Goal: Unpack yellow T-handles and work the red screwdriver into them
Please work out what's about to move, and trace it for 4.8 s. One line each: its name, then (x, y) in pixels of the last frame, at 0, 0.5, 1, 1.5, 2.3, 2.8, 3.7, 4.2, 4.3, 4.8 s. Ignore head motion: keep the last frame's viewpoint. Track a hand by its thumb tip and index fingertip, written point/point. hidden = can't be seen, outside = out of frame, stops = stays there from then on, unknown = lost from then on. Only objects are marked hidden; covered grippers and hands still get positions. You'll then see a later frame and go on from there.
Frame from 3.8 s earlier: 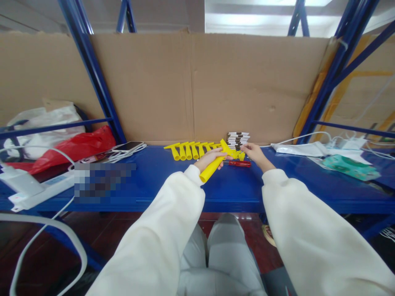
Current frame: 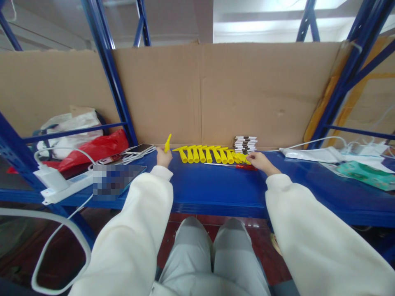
yellow T-handle: (167, 147) (172, 148) (193, 163) (207, 168) (206, 171) stops
left hand: (170, 148)/(166, 145) (178, 144)/(175, 139) (200, 157)/(203, 155) (217, 162)/(218, 158) (218, 167)/(220, 164) (218, 169)/(223, 164) (217, 169)/(214, 152) (214, 170)/(215, 156) stops
right hand: (248, 158)/(244, 160) (247, 158)/(244, 161) (240, 156)/(237, 158) (224, 156)/(219, 154) (225, 160)/(220, 159) (227, 160)/(225, 162) (233, 173)/(235, 173) (236, 173)/(235, 175) (235, 171)/(235, 172) (257, 163)/(258, 164)

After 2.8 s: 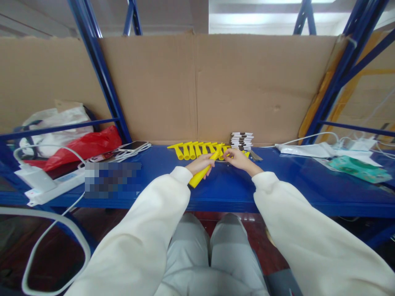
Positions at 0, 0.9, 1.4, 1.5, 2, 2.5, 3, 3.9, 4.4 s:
small yellow clamp plate: hidden hidden hidden hidden (246, 156) (245, 155) (244, 154) (248, 139) (242, 136)
left hand: (214, 166)/(220, 161) (214, 165)/(211, 149) stops
right hand: (223, 157)/(221, 159) (229, 169)/(232, 170) (232, 169)/(231, 171) (232, 167)/(231, 168) (253, 159)/(254, 160) (247, 155)/(249, 156) (240, 158)/(248, 152) (247, 142)/(248, 145) (240, 139)/(241, 139)

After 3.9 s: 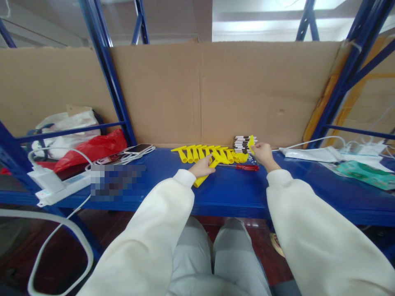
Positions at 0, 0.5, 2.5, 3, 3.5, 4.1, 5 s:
yellow T-handle: (206, 173) (206, 172) (207, 173) (206, 173) (207, 173) (206, 173) (213, 156)
small yellow clamp plate: (251, 142) (246, 139) (244, 157) (244, 157) (244, 157) (244, 157) hidden
silver metal blade: hidden hidden hidden (257, 158) (257, 158) (261, 153) (230, 148)
left hand: (215, 170)/(213, 154) (216, 171)/(214, 155) (216, 172)/(216, 157) (215, 172)/(216, 157) (215, 172)/(216, 157) (215, 172)/(216, 157) (214, 160)/(219, 150)
right hand: (251, 146)/(251, 149) (244, 143)/(244, 142) (254, 146)/(257, 140) unknown

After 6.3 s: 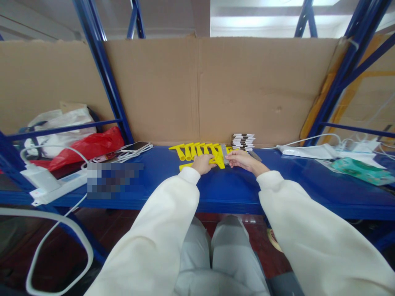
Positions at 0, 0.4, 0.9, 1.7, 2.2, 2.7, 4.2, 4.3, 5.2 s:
left hand: (214, 164)/(214, 159) (215, 161)/(214, 156) (215, 160)/(214, 158) (214, 160)/(213, 159) (214, 161)/(220, 153) (212, 157)/(220, 150) (217, 164)/(223, 158) stops
right hand: (222, 159)/(227, 158) (219, 159)/(225, 159) (219, 160)/(223, 161) (219, 159)/(225, 160) (216, 162)/(226, 162) (221, 158)/(225, 158) (245, 152)/(242, 152) (243, 153)/(241, 153) (235, 150)/(233, 152)

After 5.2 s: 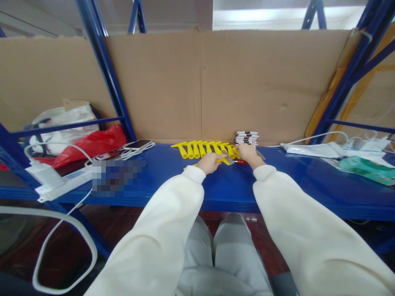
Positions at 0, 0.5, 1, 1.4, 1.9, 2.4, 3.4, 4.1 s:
small yellow clamp plate: (238, 151) (245, 143) (233, 151) (232, 149) (230, 150) (225, 154) stops
left hand: (220, 162)/(226, 156) (220, 162)/(225, 156) (217, 160)/(223, 156) (218, 161)/(223, 155) (218, 161)/(223, 151) (219, 163)/(220, 146) (219, 161)/(222, 148) (219, 158)/(225, 154)
right hand: (238, 148)/(235, 150) (247, 135)/(244, 137) (233, 151)/(230, 146) (231, 149)/(229, 148) (229, 150)/(231, 150) (220, 153)/(231, 153) (221, 156)/(229, 155) (222, 152)/(229, 153)

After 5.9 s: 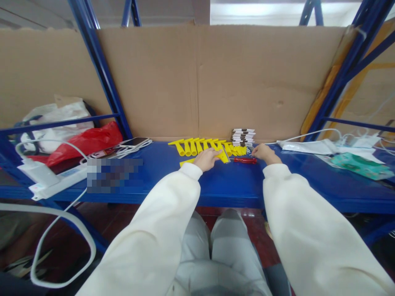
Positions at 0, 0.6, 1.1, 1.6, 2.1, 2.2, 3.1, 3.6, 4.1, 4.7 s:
small yellow clamp plate: (222, 154) (222, 155) (223, 156) (227, 159) stops
silver metal blade: (226, 154) (226, 155) (227, 156) (231, 161) stops
left hand: (217, 157)/(222, 151) (217, 159)/(221, 154) (217, 160)/(221, 156) (220, 161)/(225, 159) stops

